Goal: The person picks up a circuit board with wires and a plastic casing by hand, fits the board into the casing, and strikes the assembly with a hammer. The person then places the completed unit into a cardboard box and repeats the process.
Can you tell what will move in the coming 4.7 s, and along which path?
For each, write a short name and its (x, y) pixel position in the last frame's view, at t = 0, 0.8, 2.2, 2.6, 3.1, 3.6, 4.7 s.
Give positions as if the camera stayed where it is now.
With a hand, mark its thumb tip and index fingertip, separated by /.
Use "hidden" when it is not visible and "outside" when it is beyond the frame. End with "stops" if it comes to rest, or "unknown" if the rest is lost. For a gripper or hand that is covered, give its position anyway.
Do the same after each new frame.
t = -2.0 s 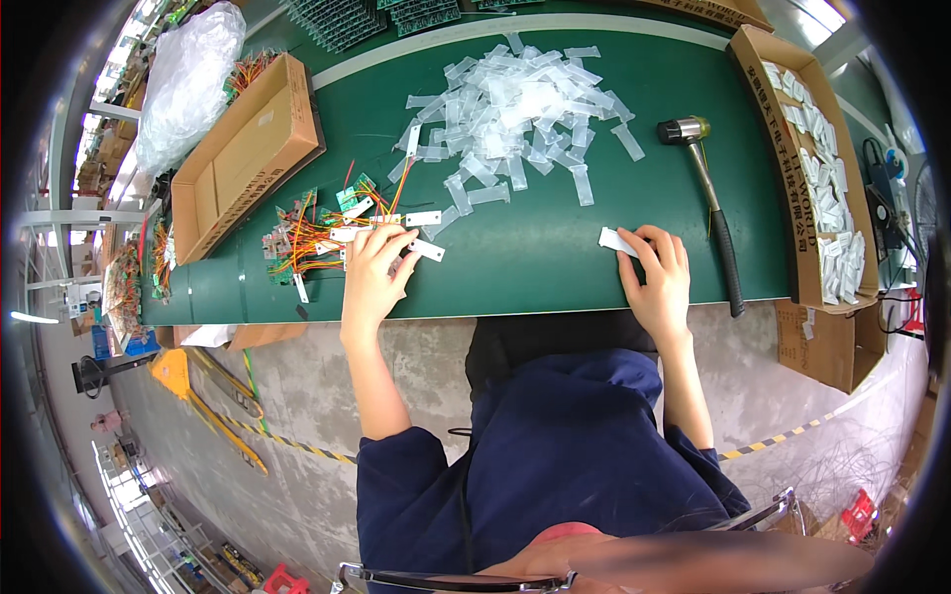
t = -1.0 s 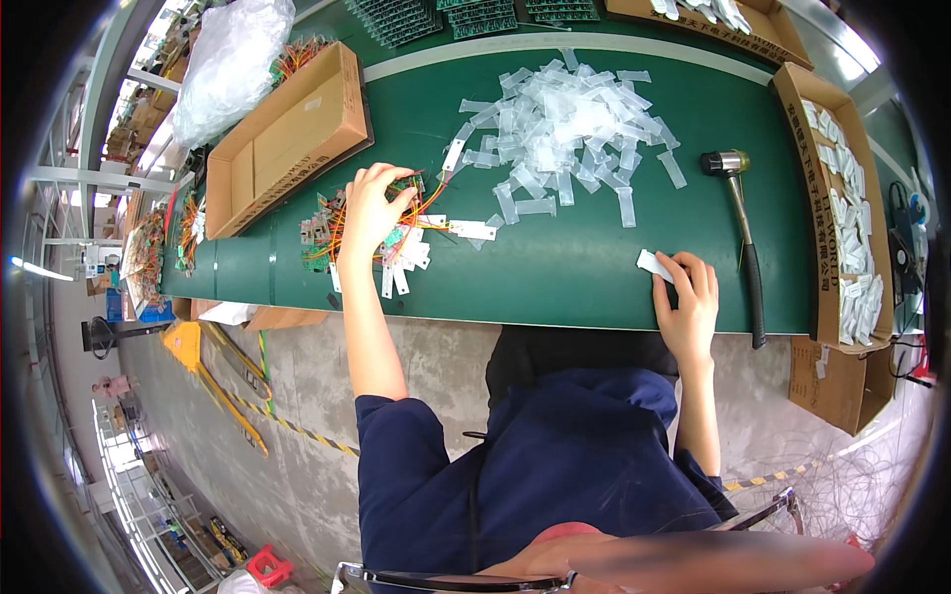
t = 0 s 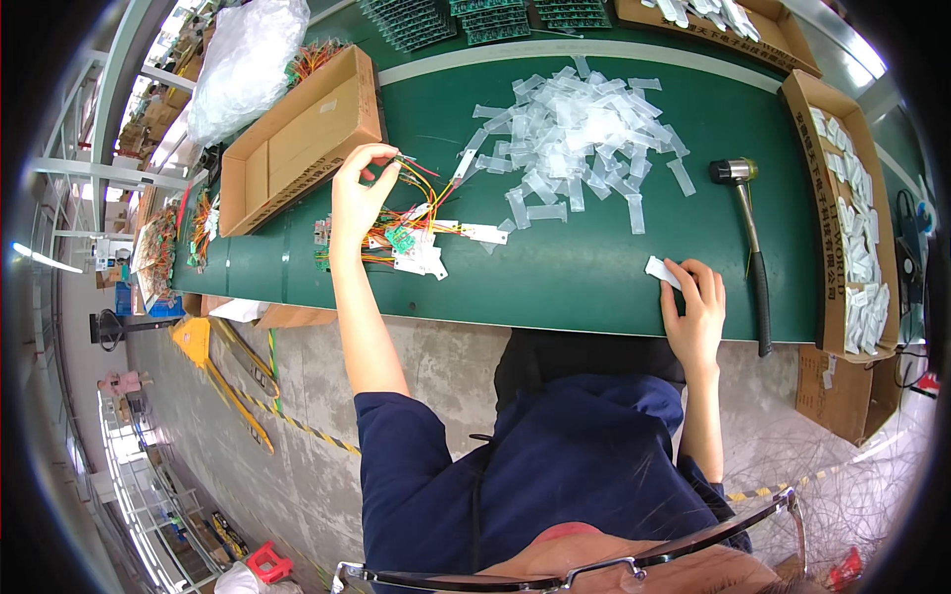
white plastic casing: (663, 272) (661, 272) (656, 287) stops
circuit board with wires: (419, 178) (602, 220) (570, 248) (567, 247) (571, 255) (581, 264) (594, 241)
left hand: (394, 167)/(394, 152) (544, 195)/(542, 176) (625, 295)/(640, 277) (611, 285)/(614, 279) (622, 295)/(621, 291) (619, 300)/(621, 296) (613, 296)/(629, 272)

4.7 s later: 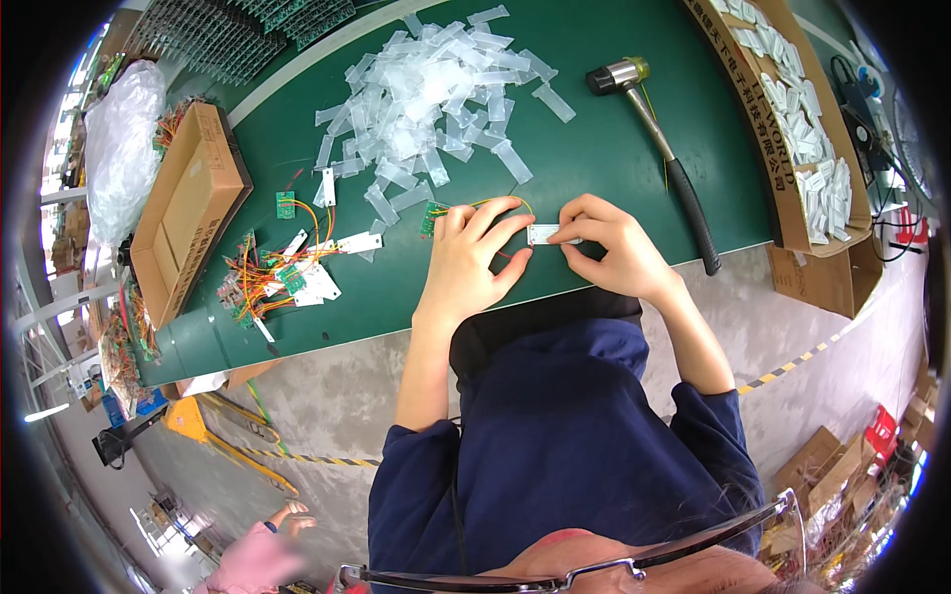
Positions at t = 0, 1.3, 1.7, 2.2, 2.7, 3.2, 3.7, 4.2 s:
hammer with black handle: (664, 151) (664, 151) (664, 151) (679, 174) (626, 286) (613, 275) (653, 154) (655, 163)
white plastic casing: (551, 233) (559, 234) (556, 234) (556, 234) (556, 234) (556, 234) (556, 234) (582, 188)
circuit board with wires: (478, 205) (478, 212) (480, 209) (476, 209) (479, 205) (477, 206) (476, 199) (515, 190)
translucent plastic cover: hidden (559, 234) (558, 234) (558, 234) (558, 234) (558, 234) (558, 234) (582, 189)
left hand: (521, 254)/(528, 224) (529, 250)/(532, 220) (528, 249)/(533, 219) (527, 249)/(530, 221) (530, 249)/(532, 217) (528, 249)/(531, 219) (526, 247)/(530, 215) (466, 245)/(473, 226)
right hand: (568, 246)/(554, 237) (554, 243)/(548, 221) (589, 229)/(586, 205) (694, 228)/(702, 199) (654, 335)/(651, 295) (644, 321)/(638, 282) (663, 188)/(675, 164) (575, 207)/(583, 181)

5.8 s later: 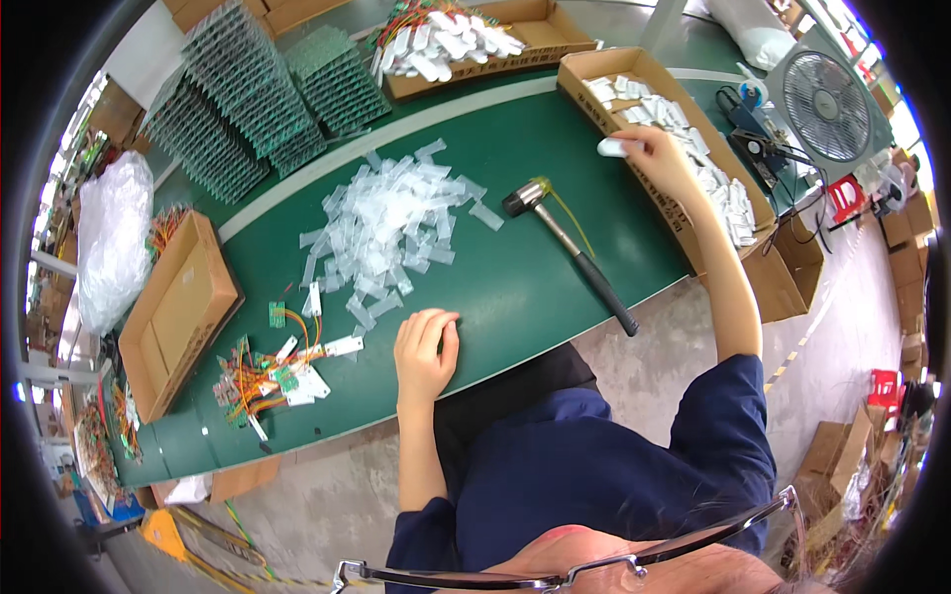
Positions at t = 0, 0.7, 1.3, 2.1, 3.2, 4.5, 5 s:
white plastic casing: (612, 148) (467, 315) (454, 317) (451, 317) (452, 326) stops
circuit board with wires: hidden hidden hidden hidden (379, 275) (392, 277) (436, 272)
circuit board with wires: (299, 319) (299, 319) (264, 331) (294, 313) (310, 238) (256, 339) (264, 323)
left hand: (449, 323)/(452, 318) (341, 361)/(332, 345) (243, 346)/(232, 333) (287, 306)/(269, 306) (283, 247)/(267, 237) (265, 337)/(253, 332) (280, 353)/(269, 344)
right hand: (624, 149)/(614, 136) (482, 323)/(474, 302) (480, 330)/(465, 318) (481, 328)/(466, 318) (460, 318)/(451, 282) (425, 282)/(409, 275) (441, 279)/(424, 286)

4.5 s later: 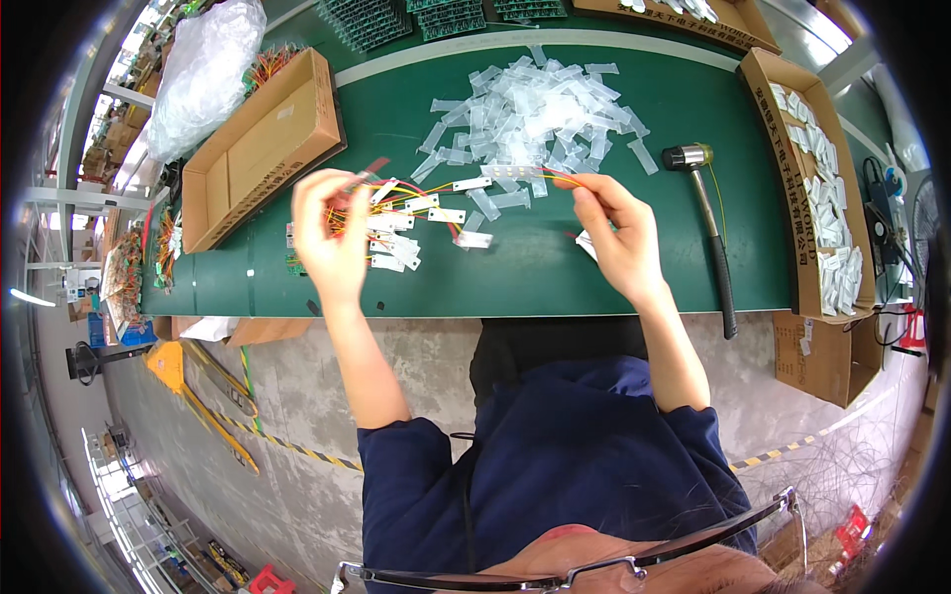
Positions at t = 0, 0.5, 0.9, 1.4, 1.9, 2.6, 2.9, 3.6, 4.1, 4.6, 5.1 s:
white plastic casing: (587, 245) (587, 245) (589, 248) (591, 250) (606, 259) (597, 256) stops
circuit board with wires: (538, 174) (586, 188) (551, 222) (459, 252) (509, 275) (536, 263) (522, 263) (525, 255) (524, 252) (513, 251) (512, 253)
left hand: (365, 188)/(353, 179) (371, 212)/(362, 199) (471, 221)/(494, 205) (417, 232)/(419, 205) (595, 258)/(604, 240) (564, 262)/(566, 249) (549, 262)/(546, 249) (552, 261)/(559, 252) (552, 258)/(562, 248) (555, 264)/(571, 257) (567, 266)/(567, 259)
right hand: (573, 193)/(557, 179) (590, 198)/(565, 197) (567, 237)/(544, 238) (579, 252)/(579, 222) (604, 270)/(611, 232) (603, 277)/(601, 249) (600, 275)/(601, 244) (601, 279)/(600, 255) (604, 281)/(595, 262) (605, 286)/(590, 260) (604, 276)/(590, 257)

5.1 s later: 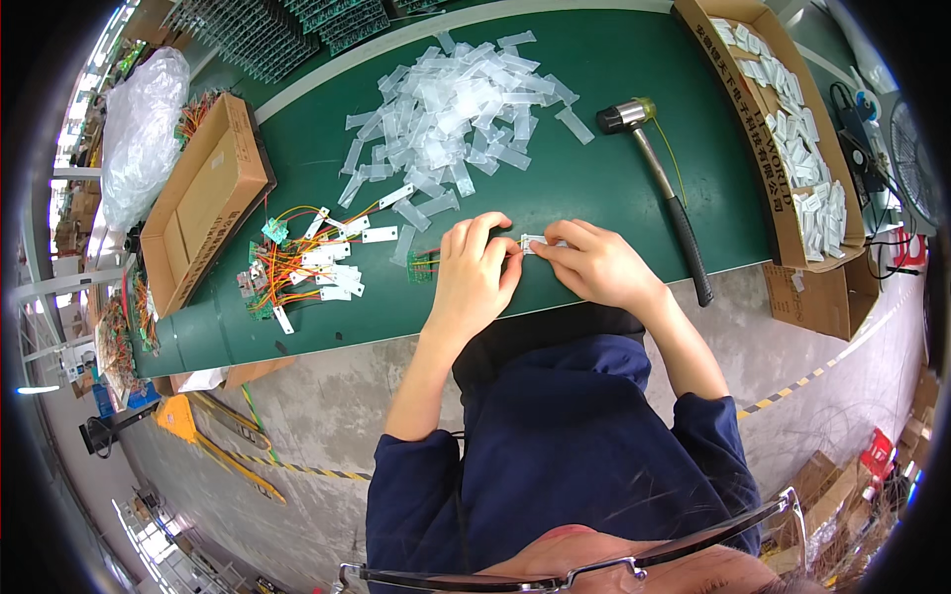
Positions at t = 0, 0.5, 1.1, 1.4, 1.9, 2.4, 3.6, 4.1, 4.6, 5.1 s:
hammer with black handle: (664, 189) (664, 189) (664, 189) (664, 189) (664, 189) (664, 189) (664, 189) (664, 189) (672, 191) (635, 273)
circuit board with wires: (455, 257) (453, 260) (458, 262) (459, 259) (469, 233) (467, 226) (474, 224) stops
left hand: (516, 258)/(513, 252) (517, 255)/(513, 253) (522, 264)/(520, 258) (519, 264)/(516, 260) (516, 261)/(509, 231) (513, 262)/(512, 231) stops

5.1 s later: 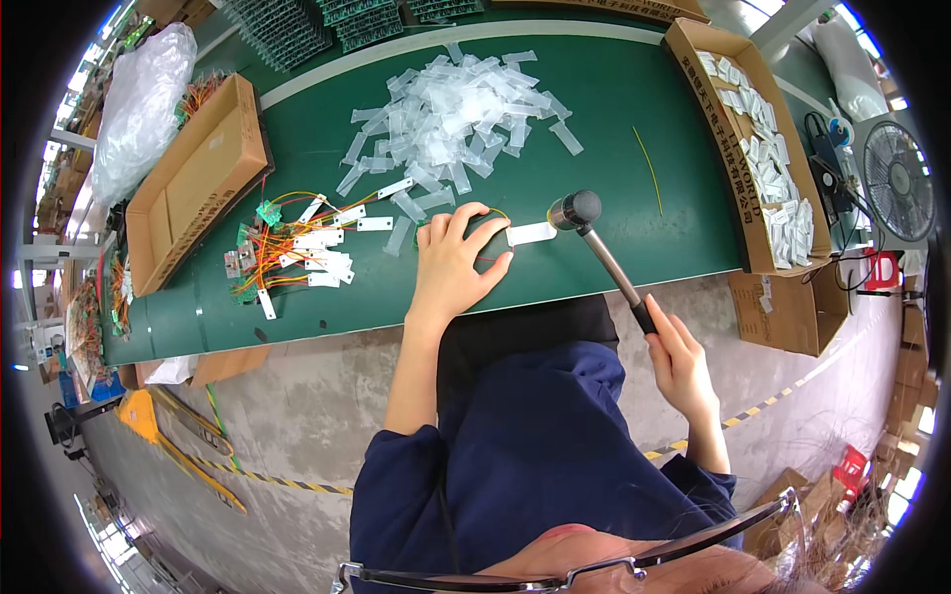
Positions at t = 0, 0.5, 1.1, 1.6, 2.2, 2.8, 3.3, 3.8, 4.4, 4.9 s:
hammer with black handle: (617, 273) (594, 279) (630, 201) stops
white plastic casing: hidden hidden hidden hidden hidden hidden hidden (590, 200) (538, 228) (541, 227)
left hand: (504, 257)/(506, 228) (507, 257)/(506, 228) (507, 257)/(507, 225) (508, 254)/(507, 219) (473, 260)/(474, 243) (476, 247)/(477, 234) (472, 240)/(474, 232) (468, 233)/(469, 226) (453, 210)/(445, 188) (376, 236)/(374, 217)
right hand: (649, 340)/(649, 295) (624, 345)/(622, 300) (642, 243)/(644, 208) (541, 243)/(533, 221) outside (751, 74)/(748, 70) (737, 116)/(737, 115) (620, 195)/(612, 186) (545, 245)/(543, 216) (549, 240)/(545, 216)

